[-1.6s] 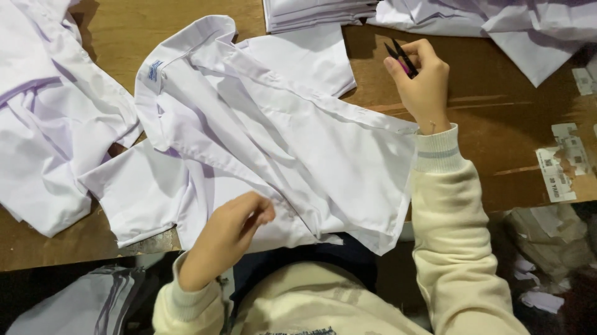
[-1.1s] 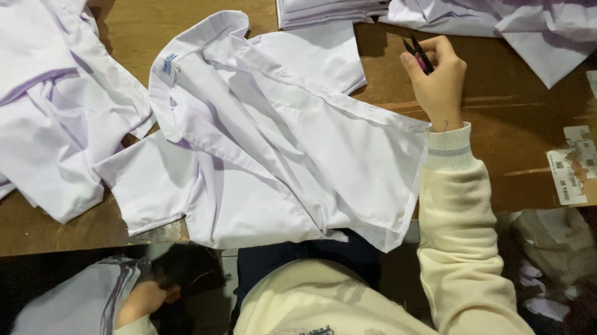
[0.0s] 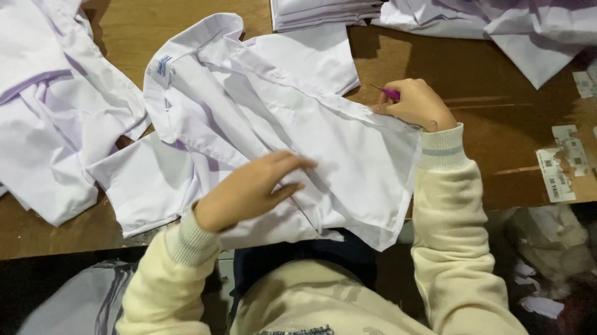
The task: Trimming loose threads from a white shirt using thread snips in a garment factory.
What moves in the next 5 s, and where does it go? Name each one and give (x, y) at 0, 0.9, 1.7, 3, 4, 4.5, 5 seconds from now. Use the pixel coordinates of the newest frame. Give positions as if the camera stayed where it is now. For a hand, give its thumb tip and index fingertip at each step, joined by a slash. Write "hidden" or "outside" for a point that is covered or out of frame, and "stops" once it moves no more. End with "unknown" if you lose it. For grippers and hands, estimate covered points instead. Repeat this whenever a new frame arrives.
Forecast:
white short-sleeved shirt with blue collar label: (282, 144) (285, 140) (286, 141) (290, 147) (293, 152) (285, 147) (288, 145)
magenta and black thread snips: (390, 93) (393, 93) (415, 78) (536, 130) (508, 119) (368, 60) (374, 63)
left hand: (301, 187)/(312, 166) (293, 89)/(291, 88) (280, 82)/(281, 84) (218, 48)/(209, 32) (262, 57)/(256, 47) (318, 131)/(305, 131) (317, 147)/(298, 150)
right hand: (378, 112)/(379, 108) (381, 109)/(383, 102) (396, 90)/(401, 89) (517, 128)/(513, 130) (492, 112)/(497, 109) (352, 64)/(363, 57) (361, 65)/(370, 64)

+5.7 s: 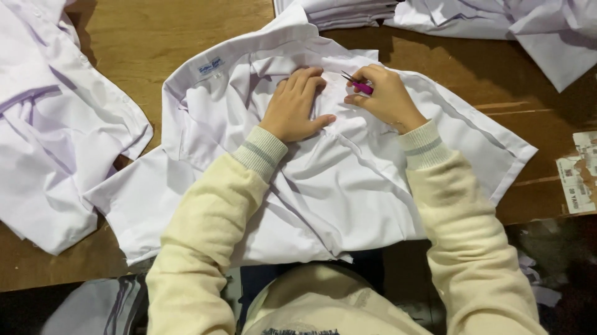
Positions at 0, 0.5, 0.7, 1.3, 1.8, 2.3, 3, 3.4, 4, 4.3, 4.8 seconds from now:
magenta and black thread snips: (360, 86) (362, 84) (362, 84) (361, 83) (361, 83) (364, 84) (360, 100) (355, 102) (354, 103) (357, 100) (362, 78)
left hand: (334, 118)/(323, 86) (334, 126)/(326, 74) (337, 103)/(336, 90) (330, 103)/(324, 99) (330, 95)/(325, 94) (321, 80)/(319, 83) (326, 83)/(324, 86) (327, 84)/(325, 87) (327, 83)/(326, 88) (325, 83)/(325, 87) (270, 232)/(283, 233)
right hand: (344, 102)/(351, 89) (343, 102)/(352, 89) (346, 102)/(351, 87) (346, 101)/(350, 86) (345, 99)/(349, 86) (351, 99)/(352, 77) (355, 113)/(352, 96) (349, 112)/(349, 97) (346, 110)/(346, 100) (349, 105)/(350, 95) (366, 85)/(363, 84)

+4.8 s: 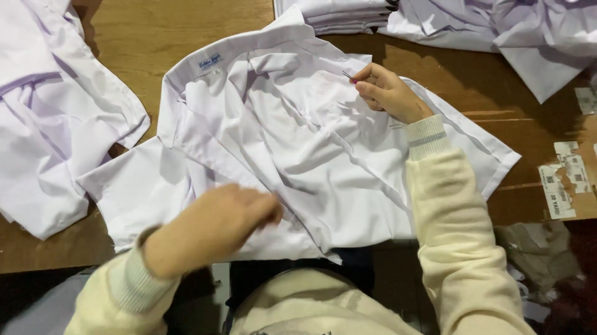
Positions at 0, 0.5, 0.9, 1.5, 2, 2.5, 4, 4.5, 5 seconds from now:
magenta and black thread snips: (354, 79) (352, 78) (351, 78) (328, 98) (331, 98) (344, 89) (351, 90) stops
left hand: (258, 220)/(270, 221) (173, 267)/(167, 269) (173, 258)/(162, 260) (222, 265)/(230, 249) (265, 73)/(279, 67) (285, 54)/(277, 52) (286, 65)/(281, 66) (291, 78)/(285, 69) (292, 80)/(292, 80)
right hand: (357, 85)/(355, 85) (356, 83)/(355, 84) (356, 82)/(352, 83) (312, 119)/(332, 100) (311, 120)/(337, 101) (339, 97)/(346, 95) (341, 91)/(338, 98) stops

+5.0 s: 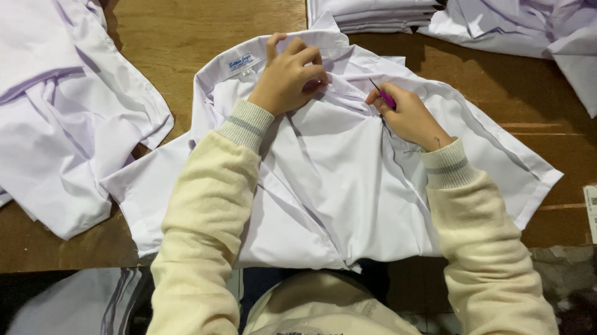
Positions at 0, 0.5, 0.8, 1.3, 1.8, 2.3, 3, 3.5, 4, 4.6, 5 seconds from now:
magenta and black thread snips: (385, 97) (385, 96) (383, 96) (357, 94) (345, 92) (346, 90) (354, 83) (357, 79) (355, 80) (357, 83) (358, 84)
left hand: (321, 82)/(322, 82) (326, 81)/(322, 79) (328, 79)/(325, 78) (328, 75)/(325, 74) (329, 74)/(324, 75) (330, 75)/(325, 74) (327, 71)/(322, 71) (314, 70)/(319, 74) (274, 157)/(264, 158) (116, 202)/(135, 198) (131, 252)/(119, 273)
right hand: (376, 99)/(369, 105) (375, 99)/(369, 106) (371, 101)/(371, 98) (344, 101)/(349, 85) (333, 97)/(340, 84) (333, 92)/(342, 87) (339, 88)/(351, 78) (346, 77)/(350, 76) (342, 78)/(350, 73) (347, 83)/(354, 81) (347, 84)/(354, 81)

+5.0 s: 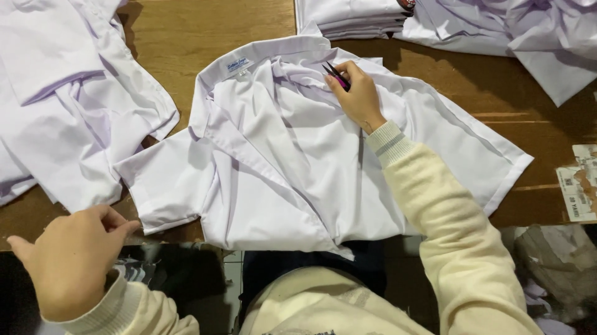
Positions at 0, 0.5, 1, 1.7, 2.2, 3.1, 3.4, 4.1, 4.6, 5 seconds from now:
white short-sleeved shirt with blue collar label: (308, 154) (308, 154) (307, 154) (312, 143) (310, 146) (307, 150) stops
magenta and black thread snips: (338, 77) (337, 71) (383, 52) (419, 38) (412, 45) (391, 60) (394, 59) (402, 60) (403, 57) (393, 72)
left hand: (134, 222)/(122, 242) (185, 229)/(202, 220) (288, 61)/(287, 48) (299, 41)/outside (296, 44)/(320, 16) (354, 65)/(347, 60) (350, 65)/(345, 67) (345, 63)/(345, 61) (352, 71)/(350, 71) (349, 69)/(348, 69)
right hand: (328, 77)/(334, 76) (328, 71)/(332, 71) (364, 53)/(366, 53) (411, 28)/(421, 34) (402, 36)/(407, 44) (369, 70)/(364, 63) (371, 66)/(364, 63) (387, 65)/(401, 70) (387, 57)/(389, 52) (386, 71)/(391, 67)

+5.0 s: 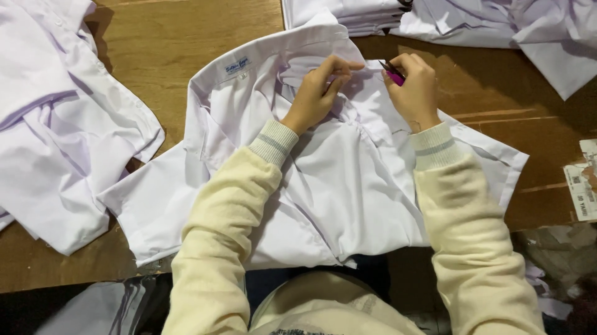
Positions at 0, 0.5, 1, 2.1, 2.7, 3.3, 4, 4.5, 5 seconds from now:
magenta and black thread snips: (393, 73) (392, 71) (393, 73) (383, 70) stops
left hand: (347, 77)/(346, 78) (358, 79)/(350, 70) (370, 71)/(363, 68) (363, 67)/(363, 65) stops
right hand: (385, 72)/(391, 68) (379, 67)/(388, 62) (384, 64)/(390, 66) (376, 70)/(383, 58) stops

